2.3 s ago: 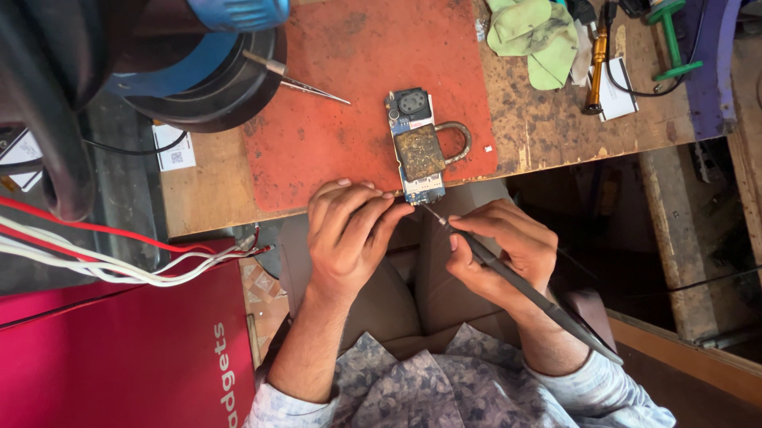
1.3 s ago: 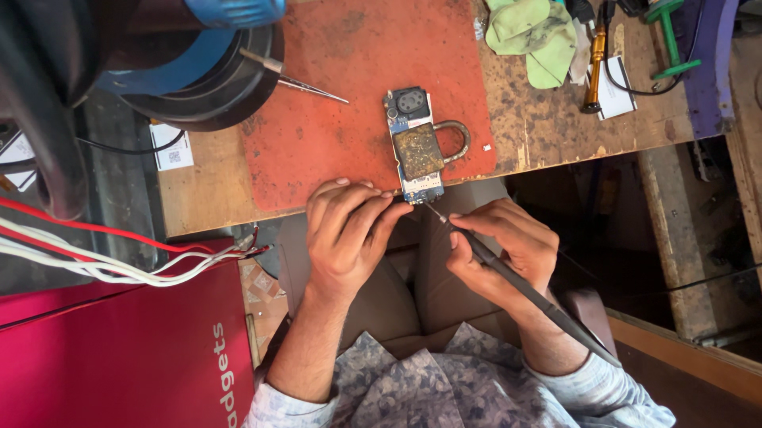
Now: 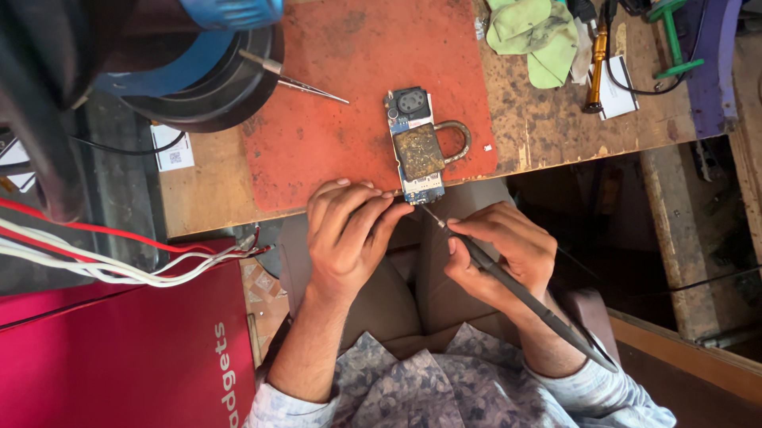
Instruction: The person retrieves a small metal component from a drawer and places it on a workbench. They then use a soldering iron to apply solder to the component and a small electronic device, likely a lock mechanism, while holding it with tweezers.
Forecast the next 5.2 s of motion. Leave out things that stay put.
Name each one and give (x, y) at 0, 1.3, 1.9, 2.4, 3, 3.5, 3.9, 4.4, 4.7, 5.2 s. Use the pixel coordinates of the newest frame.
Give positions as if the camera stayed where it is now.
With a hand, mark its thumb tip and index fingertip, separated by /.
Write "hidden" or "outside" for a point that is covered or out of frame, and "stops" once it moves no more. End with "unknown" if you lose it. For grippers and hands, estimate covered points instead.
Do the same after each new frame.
black soldering iron: (513, 284) (512, 285) (512, 283) (510, 283) (536, 283) (529, 198) (518, 201) (561, 198) (596, 196) (604, 200)
right hand: (451, 238)/(457, 223) (450, 238)/(457, 223) (449, 234)/(457, 220) (449, 235)/(457, 221) (481, 223)/(490, 211) (494, 152)/(491, 136) (486, 155)/(488, 140) (513, 153)/(513, 141) (551, 152)/(544, 134) (532, 161)/(533, 159)

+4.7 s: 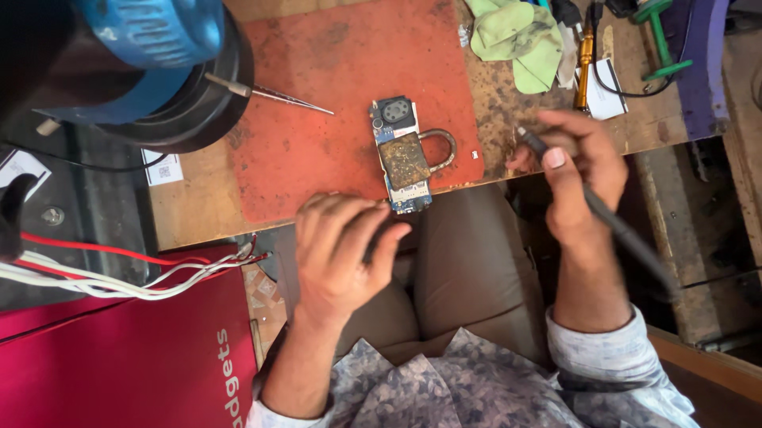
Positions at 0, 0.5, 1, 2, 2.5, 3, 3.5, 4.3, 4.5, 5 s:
black soldering iron: (587, 199) (597, 201) (595, 203) (593, 203) (582, 193) (567, 189) (573, 192) (570, 194) (570, 196) (576, 200)
left hand: (408, 222)/(389, 208) (470, 204)/(457, 165) (476, 206)/(464, 165) (481, 209)/(461, 163) (406, 190)/(390, 170) (251, 207)/(229, 198) (131, 100)/(110, 74) (128, 58)/(124, 33) (198, 132)/(198, 112) (458, 170)/(447, 167)
right hand: (540, 154)/(532, 136) (523, 163)/(524, 161) (520, 169)/(522, 164) (526, 167)/(528, 164) (544, 152)/(538, 146) (537, 148)/(528, 139) (537, 146)/(527, 137) (533, 151)/(524, 140) (532, 150)/(523, 139) (540, 158)/(530, 145)

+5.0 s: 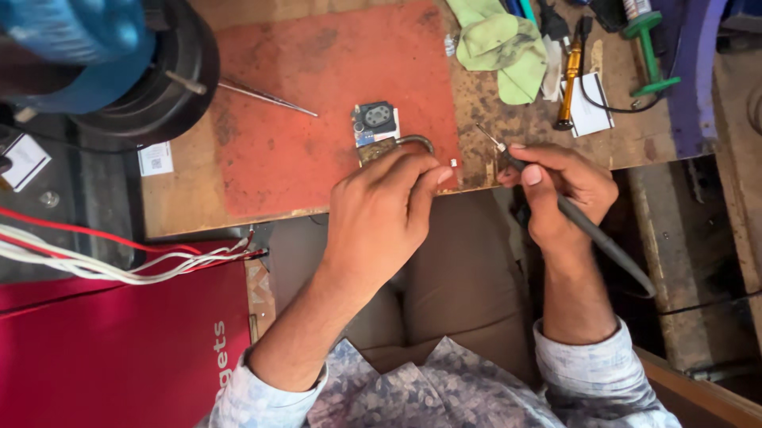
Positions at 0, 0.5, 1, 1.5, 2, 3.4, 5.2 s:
black soldering iron: (566, 207) (571, 223) (573, 225) (571, 226) (569, 226) (573, 225) hidden
small round mint-green spool: hidden (418, 183) (415, 183) (417, 182) (418, 183) (411, 182) (145, 145)
left hand: (442, 170)/(432, 167) (444, 163)/(435, 165) (445, 162)/(433, 168) (445, 163)/(434, 169) (445, 162)/(434, 170) (441, 161)/(431, 166) (183, 143)/(141, 128)
right hand: (530, 164)/(522, 150) (510, 181)/(509, 172) (504, 187)/(502, 181) stops

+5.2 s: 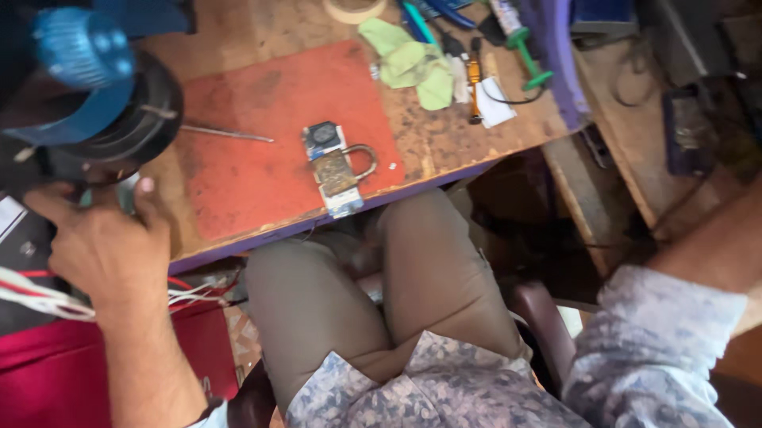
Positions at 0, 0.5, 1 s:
small round mint-green spool: (114, 195) (119, 207) (99, 218)
left hand: (148, 190)/(108, 183) (159, 237)/(124, 216) (316, 240)/(301, 231)

